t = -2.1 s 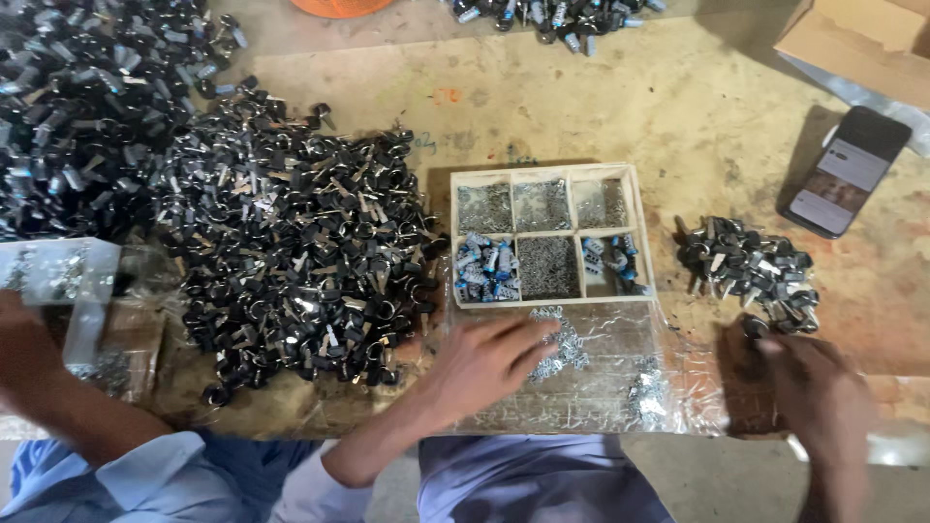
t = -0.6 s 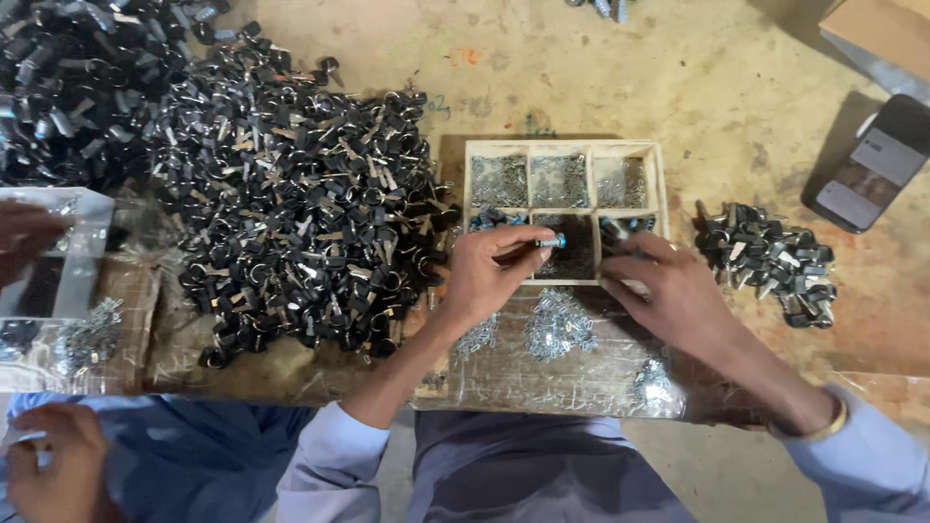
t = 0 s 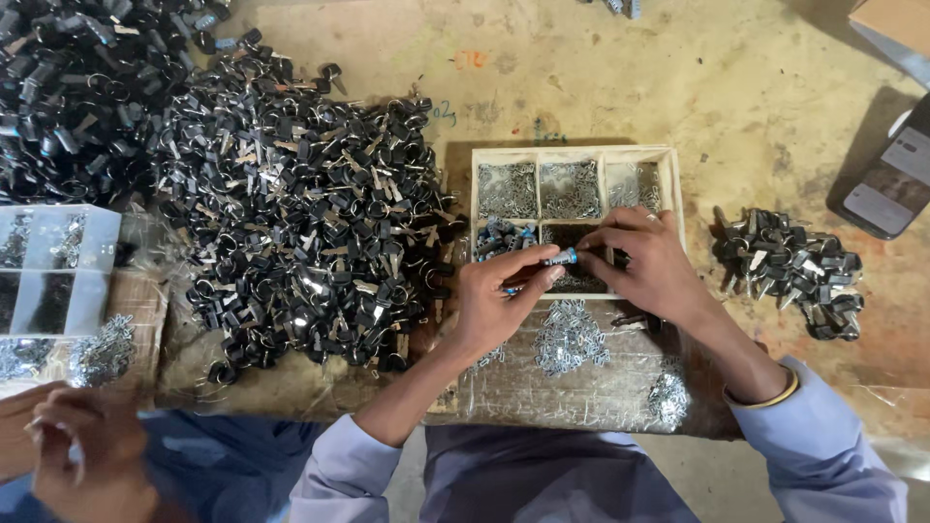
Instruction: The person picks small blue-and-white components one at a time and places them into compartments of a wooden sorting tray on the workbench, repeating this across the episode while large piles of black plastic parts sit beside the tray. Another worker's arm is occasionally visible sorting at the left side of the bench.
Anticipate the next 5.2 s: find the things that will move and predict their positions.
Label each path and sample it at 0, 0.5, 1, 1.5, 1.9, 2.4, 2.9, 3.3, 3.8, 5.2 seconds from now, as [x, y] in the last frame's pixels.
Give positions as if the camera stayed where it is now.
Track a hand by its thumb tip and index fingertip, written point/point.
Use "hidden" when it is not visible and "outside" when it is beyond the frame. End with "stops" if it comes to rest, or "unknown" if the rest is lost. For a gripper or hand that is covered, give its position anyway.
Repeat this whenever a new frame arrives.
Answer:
blue-tipped lock cylinder: [561, 259] [565, 264] [559, 271] [562, 277] [561, 282] [565, 268] [558, 277] [570, 279] [562, 275] [562, 277]
left hand: [556, 273]/[553, 248] [558, 279]/[558, 260] [556, 278]/[553, 261] [557, 283]/[554, 266] [560, 288]/[552, 274] [548, 278]/[552, 265] [555, 284]/[552, 267] stops
right hand: [587, 262]/[586, 248] [587, 263]/[582, 250] [582, 274]/[571, 258] [584, 276]/[574, 268] [576, 283]/[563, 270] [588, 263]/[593, 252] [571, 277]/[566, 264] [584, 272]/[575, 261] [586, 279]/[569, 264] [579, 278]/[572, 263]

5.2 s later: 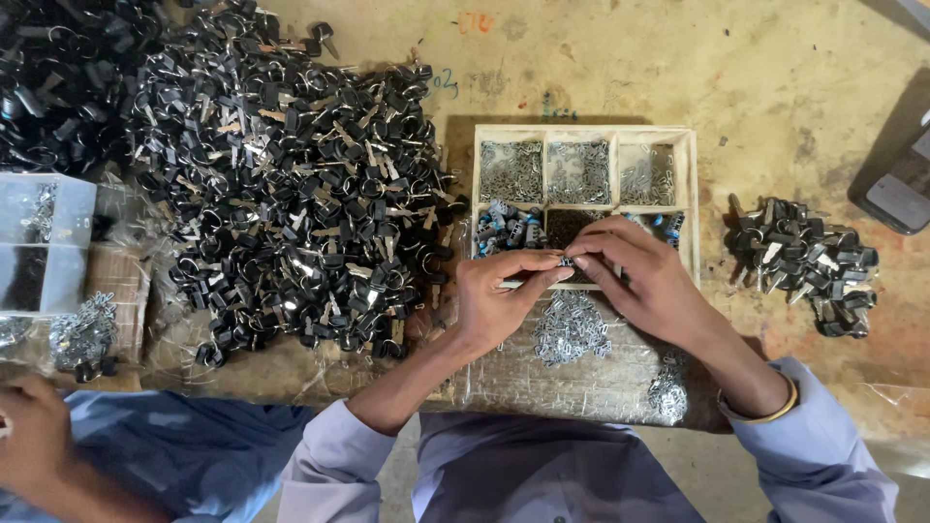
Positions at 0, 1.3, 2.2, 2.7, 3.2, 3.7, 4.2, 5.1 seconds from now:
blue-tipped lock cylinder: [564, 261] [568, 258] [568, 262] [578, 261] [568, 252] [502, 339] [455, 382] [524, 391]
left hand: [559, 270]/[554, 257] [557, 268]/[553, 257] [561, 275]/[557, 261] [564, 278]/[560, 264] [559, 267]/[553, 251] [493, 352]/[481, 340] [451, 393]/[444, 374] [525, 406]/[518, 383]
right hand: [582, 265]/[575, 249] [592, 255]/[579, 244] [611, 280]/[584, 257] [604, 233]/[600, 217] [658, 324]/[661, 305] [590, 372]/[624, 374] [514, 398]/[523, 362] [558, 402]/[544, 381]

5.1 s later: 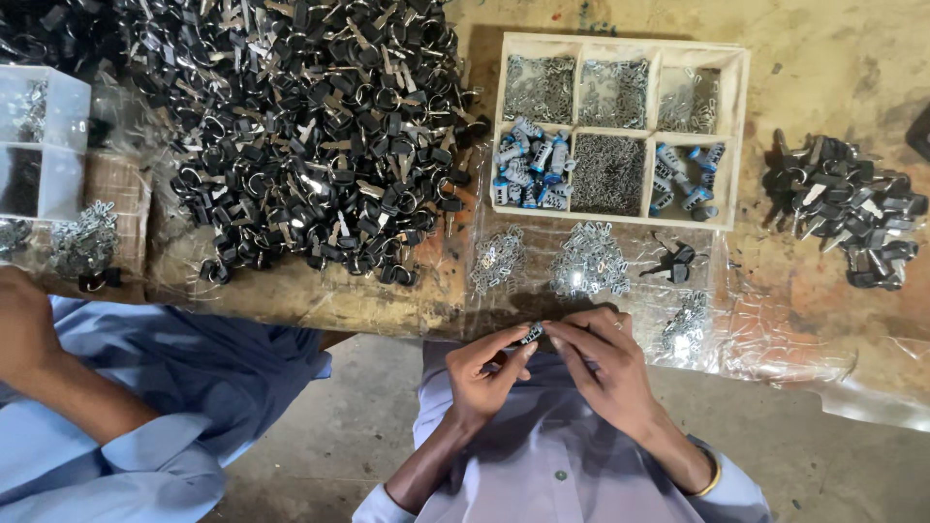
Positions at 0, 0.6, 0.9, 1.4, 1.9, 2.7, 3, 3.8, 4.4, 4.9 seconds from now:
blue-tipped lock cylinder: [529, 334] [493, 327] [529, 337] [550, 342] [546, 351] [537, 342] [547, 342] [537, 333] [536, 325] [546, 327]
left hand: [529, 349]/[524, 326] [493, 345]/[484, 324] [525, 353]/[520, 332] [543, 356]/[542, 334] [537, 367]/[535, 346] [534, 357]/[530, 334] [538, 356]/[537, 338] [534, 349]/[530, 331] [535, 341]/[530, 321] [535, 344]/[537, 328]
right hand: [564, 346]/[552, 323] [525, 353]/[526, 311] [577, 364]/[574, 348] [565, 353]/[574, 339] [646, 339]/[663, 321] [579, 370]/[579, 359] [564, 355]/[571, 339] [569, 337]/[572, 310] [582, 348]/[581, 334] [555, 345]/[563, 327]

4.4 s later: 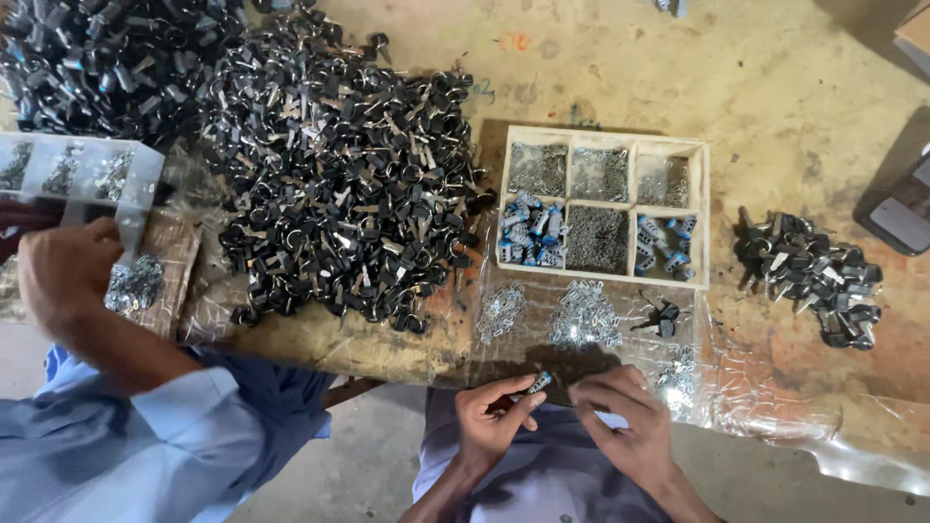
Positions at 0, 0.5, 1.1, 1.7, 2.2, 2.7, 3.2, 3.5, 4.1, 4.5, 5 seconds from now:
blue-tipped lock cylinder: [538, 384] [547, 385] [519, 384] [540, 387] [508, 382] [551, 391] [552, 392] [554, 395] [558, 401] [549, 399] hidden
black-headed keys on a ring: [663, 317] [663, 317] [663, 317] [663, 317] [663, 317] [663, 317] [663, 317] [663, 317] [702, 422] [596, 404] hidden
left hand: [536, 400]/[532, 380] [536, 403]/[538, 386] [514, 400]/[510, 381] [530, 405]/[529, 387] [505, 397]/[501, 381] [546, 409]/[542, 391] [541, 412]/[539, 393] [546, 428]/[551, 415] [555, 406]/[551, 391] [550, 406]/[542, 390] [547, 417]/[543, 394]
right hand: [582, 406]/[581, 391] [556, 403]/[563, 384] [576, 437]/[557, 420] [553, 401]/[559, 386] [545, 396]/[552, 367] [604, 393]/[605, 383] [562, 413]/[587, 375] [554, 440]/[574, 418] [666, 399]/[685, 386] [559, 405]/[564, 388] [782, 281]/[787, 268]

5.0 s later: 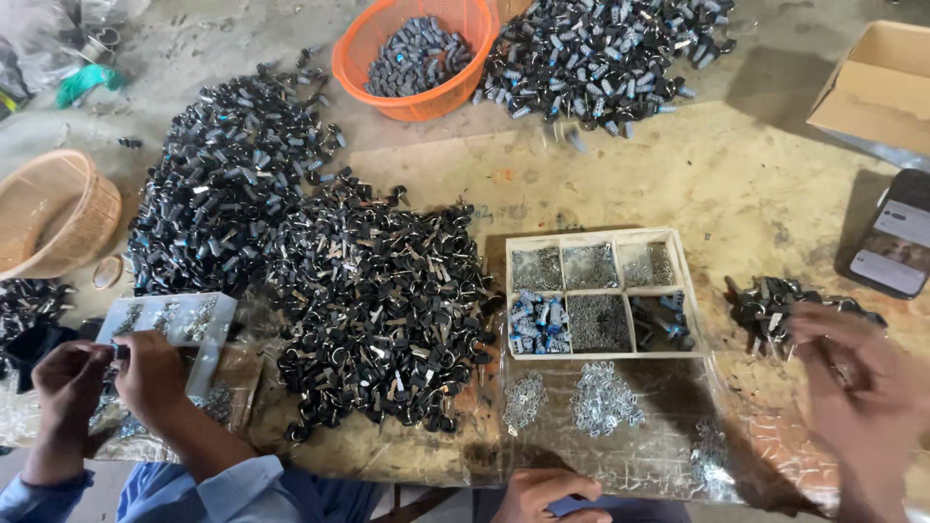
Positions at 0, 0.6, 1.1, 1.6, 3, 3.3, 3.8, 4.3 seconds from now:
blue-tipped lock cylinder: hidden hidden hidden [609, 334] [592, 331] [590, 335] [592, 343] [595, 345]
black-headed keys on a ring: hidden [863, 385] [742, 374] [761, 396] [682, 392] stops
left hand: [599, 517]/[591, 491] [606, 404]/[604, 390] [643, 334]/[645, 329] [624, 342]/[614, 336] [587, 342]/[583, 322] [585, 347]/[581, 327] [591, 353]/[582, 333] [596, 353]/[588, 336]
right hand: [793, 339]/[794, 326] [879, 385]/[871, 369] [750, 388]/[745, 360] [772, 400]/[781, 390] [617, 322]/[621, 313] [615, 324]/[623, 317] [609, 339]/[600, 328] [612, 344]/[606, 331]

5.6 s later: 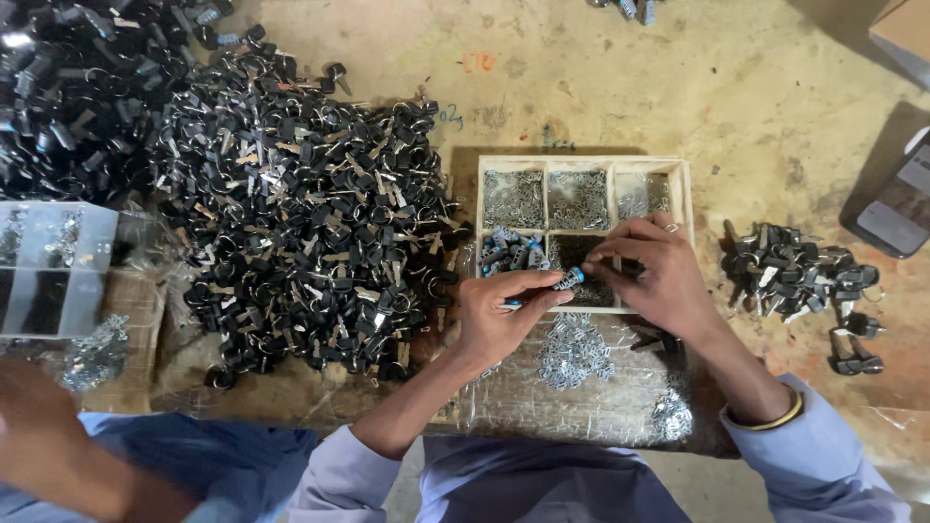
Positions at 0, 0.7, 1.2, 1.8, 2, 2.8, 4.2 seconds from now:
right hand: [596, 267]/[595, 253] [583, 286]/[578, 273] [584, 287]/[574, 273] [591, 289]/[576, 274] [588, 286]/[577, 273] [608, 278]/[585, 262] [600, 264]/[605, 253]

